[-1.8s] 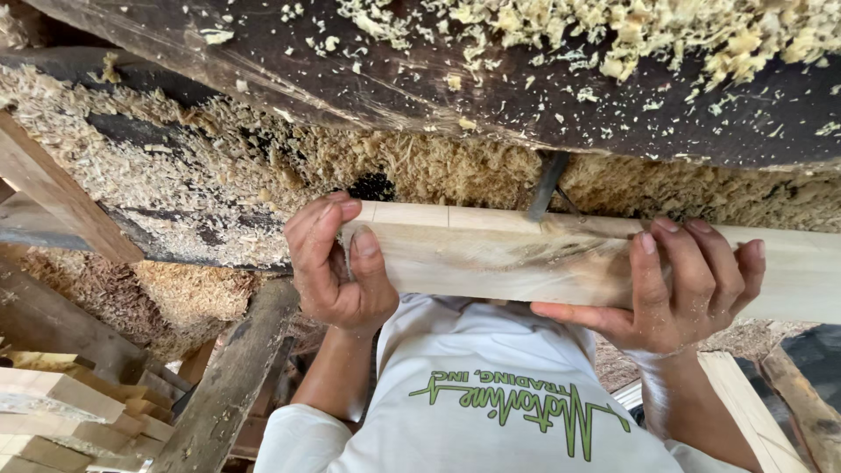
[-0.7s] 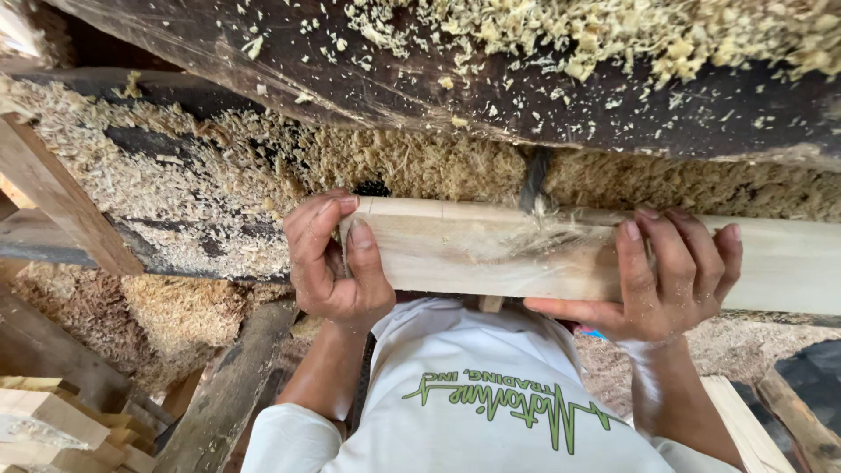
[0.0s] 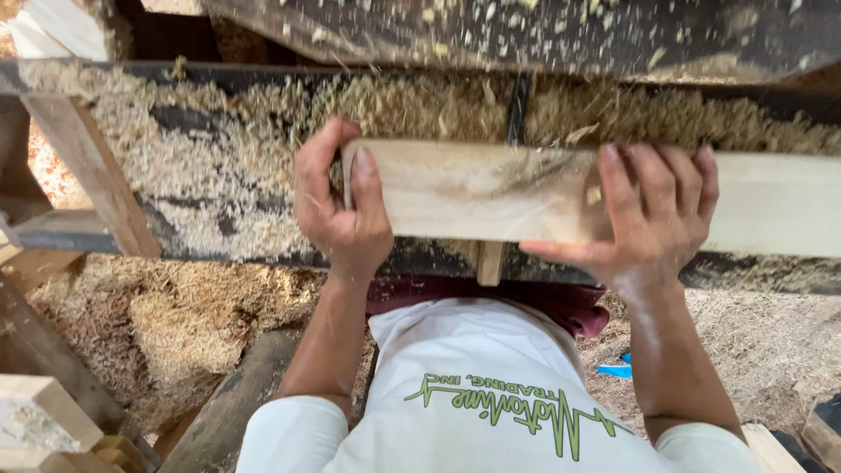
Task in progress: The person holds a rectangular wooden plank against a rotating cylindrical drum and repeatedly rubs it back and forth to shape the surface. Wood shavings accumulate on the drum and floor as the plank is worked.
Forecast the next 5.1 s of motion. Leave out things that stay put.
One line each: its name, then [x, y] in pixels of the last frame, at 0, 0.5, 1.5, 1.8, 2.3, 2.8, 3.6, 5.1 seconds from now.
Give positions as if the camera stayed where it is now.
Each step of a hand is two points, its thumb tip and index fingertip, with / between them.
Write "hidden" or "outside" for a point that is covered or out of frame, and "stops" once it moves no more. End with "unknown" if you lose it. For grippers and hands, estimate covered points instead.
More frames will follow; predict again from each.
pale wooden plank: [581, 196] [556, 235] [554, 176] [555, 175] [561, 204] [560, 189] [566, 166] [562, 178]
left hand: [361, 159]/[344, 133] [375, 227]/[361, 208] [386, 166]/[369, 142] [387, 160]/[372, 138] [385, 187]/[371, 162] [389, 178]/[375, 160] [398, 159]/[387, 135] [401, 164]/[389, 141]
right hand: [535, 248]/[610, 160] [532, 289]/[590, 210] [542, 258]/[598, 174] [544, 258]/[598, 176] [533, 267]/[592, 179] [540, 268]/[597, 189] [550, 252]/[608, 169] [554, 259]/[609, 183]

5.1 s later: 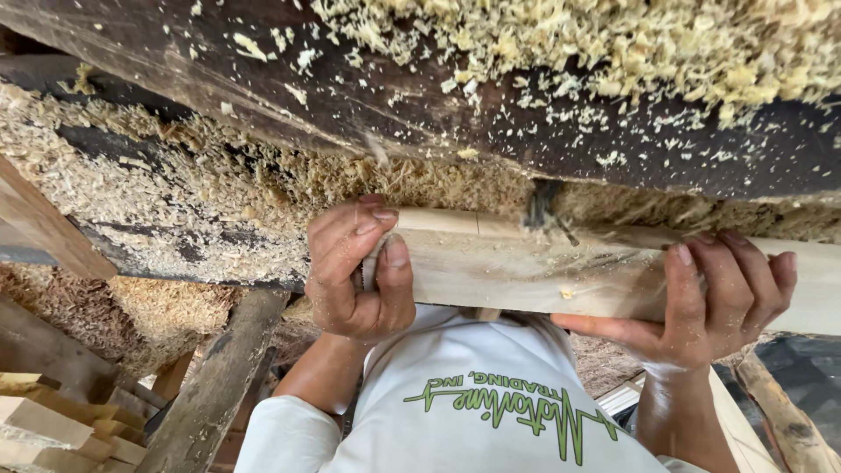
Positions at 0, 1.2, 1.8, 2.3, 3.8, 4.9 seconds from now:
pale wooden plank: [610, 272] [601, 297] [618, 258] [604, 341] [612, 287] [595, 322]
left hand: [392, 241]/[375, 227] [393, 269]/[374, 260] [398, 241]/[386, 232] [384, 301]/[363, 295] [401, 264]/[385, 255] [392, 304]/[376, 307]
right hand: [576, 328]/[665, 251] [573, 343]/[662, 273] [583, 321]/[674, 238] [568, 343]/[658, 266] [581, 329]/[684, 260] [567, 347]/[653, 286]

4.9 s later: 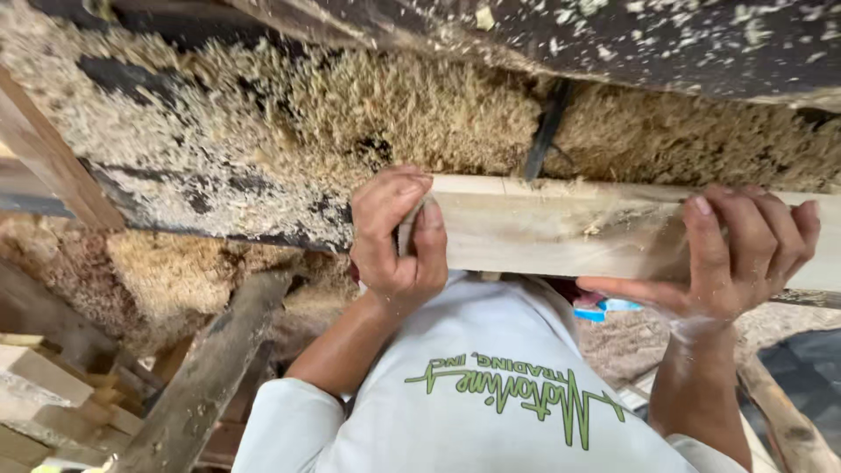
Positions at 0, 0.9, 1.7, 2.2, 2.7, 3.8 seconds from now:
pale wooden plank: [631, 234] [634, 185] [628, 221] [622, 202] [630, 203] [623, 247]
left hand: [428, 215]/[418, 204] [449, 166]/[443, 146] [450, 201]/[439, 189] [453, 179]/[440, 163] [457, 175]/[445, 160] [529, 306]/[488, 198]
right hand: [591, 291]/[682, 211] [593, 263]/[700, 170] [591, 282]/[688, 202] [596, 275]/[694, 185] [598, 271]/[701, 184] [558, 276]/[654, 193]

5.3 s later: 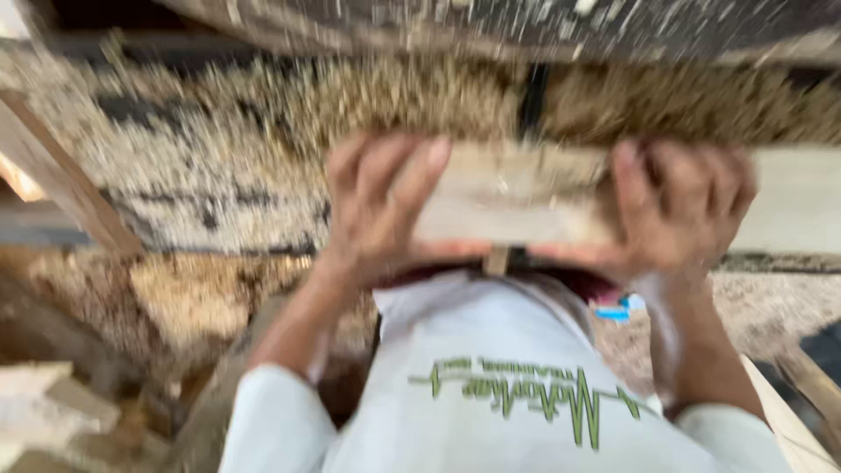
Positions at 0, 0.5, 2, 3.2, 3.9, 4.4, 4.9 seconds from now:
pale wooden plank: [594, 197] [588, 192] [626, 163] [638, 168] [644, 259] [612, 183] [607, 182]
left hand: [482, 258]/[436, 169] [494, 239]/[442, 126] [525, 221]/[496, 123] [540, 250]/[493, 160] [543, 308]/[512, 198] [499, 241]/[457, 131] [481, 240]/[438, 119]
right hand: [542, 259]/[621, 150] [513, 247]/[592, 126] [583, 232]/[668, 132] [601, 229]/[688, 97] [602, 294]/[689, 205] [551, 247]/[646, 145] [530, 247]/[622, 143]

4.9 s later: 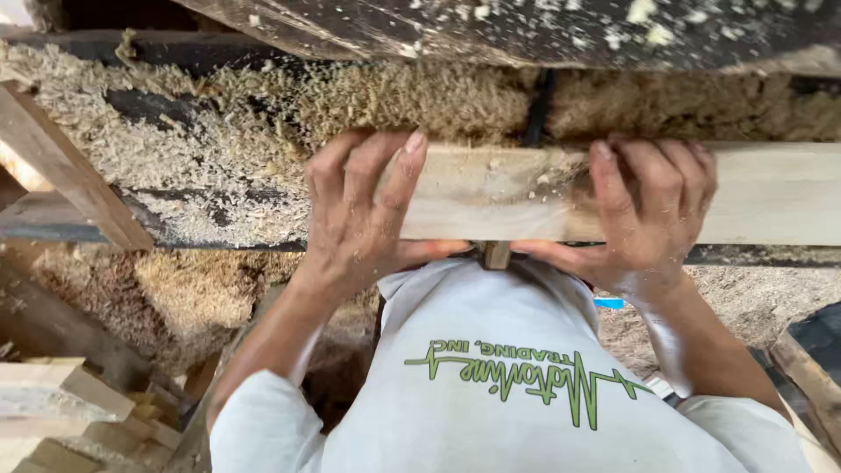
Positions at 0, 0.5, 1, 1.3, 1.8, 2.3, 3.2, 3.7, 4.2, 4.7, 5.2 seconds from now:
pale wooden plank: [581, 194] [544, 323] [530, 337] [535, 300] [510, 228] [518, 200] [512, 192] [514, 180] [522, 177] [520, 201] [516, 195]
left hand: [468, 248]/[421, 143] [433, 324]/[383, 335] [449, 322]/[484, 355] [439, 296]/[434, 322] [423, 237]/[428, 229] [432, 216]/[436, 202] [457, 239]/[433, 160] [464, 215]/[435, 138] [464, 215]/[436, 137] [473, 254]/[431, 165] [461, 241]/[430, 171]
right hand: [515, 252]/[595, 157] [610, 288]/[677, 267] [583, 329]/[639, 313] [543, 308]/[590, 270] [571, 258]/[650, 198] [574, 252]/[654, 184] [549, 250]/[610, 167] [554, 240]/[619, 153] [550, 236]/[624, 144] [541, 259]/[616, 170] [553, 253]/[618, 163]

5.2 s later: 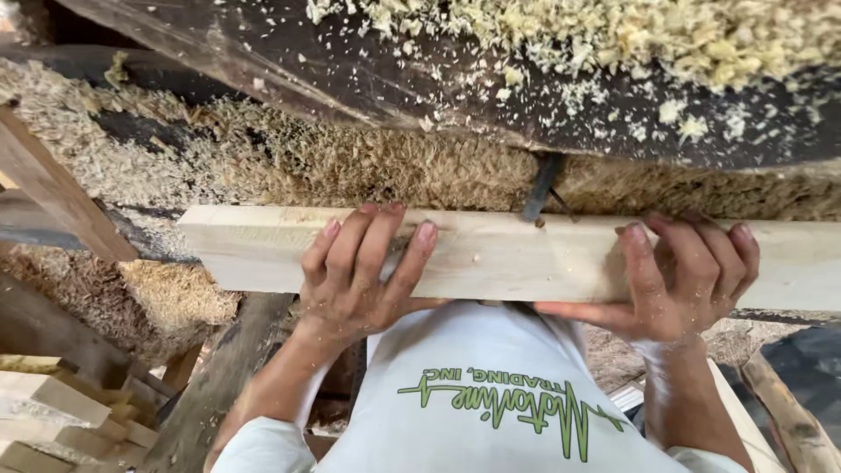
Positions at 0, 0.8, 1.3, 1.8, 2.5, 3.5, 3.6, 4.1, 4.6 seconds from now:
pale wooden plank: [515, 258] [522, 246] [513, 247] [524, 274] [526, 245] [529, 246] [531, 248] [533, 246] [526, 268]
left hand: [455, 302]/[425, 233] [452, 263]/[443, 205] [472, 297]/[434, 206] [459, 315]/[436, 245] [462, 285]/[444, 216] [459, 265]/[453, 215] [456, 250]/[456, 210] [459, 250]/[453, 200] [468, 299]/[454, 236]
right hand: [550, 313]/[625, 235] [557, 296]/[641, 213] [547, 300]/[649, 212] [556, 317]/[638, 245] [571, 306]/[652, 223] [576, 302]/[655, 222] [577, 302]/[657, 221] [577, 296]/[672, 210] [572, 312]/[661, 245]

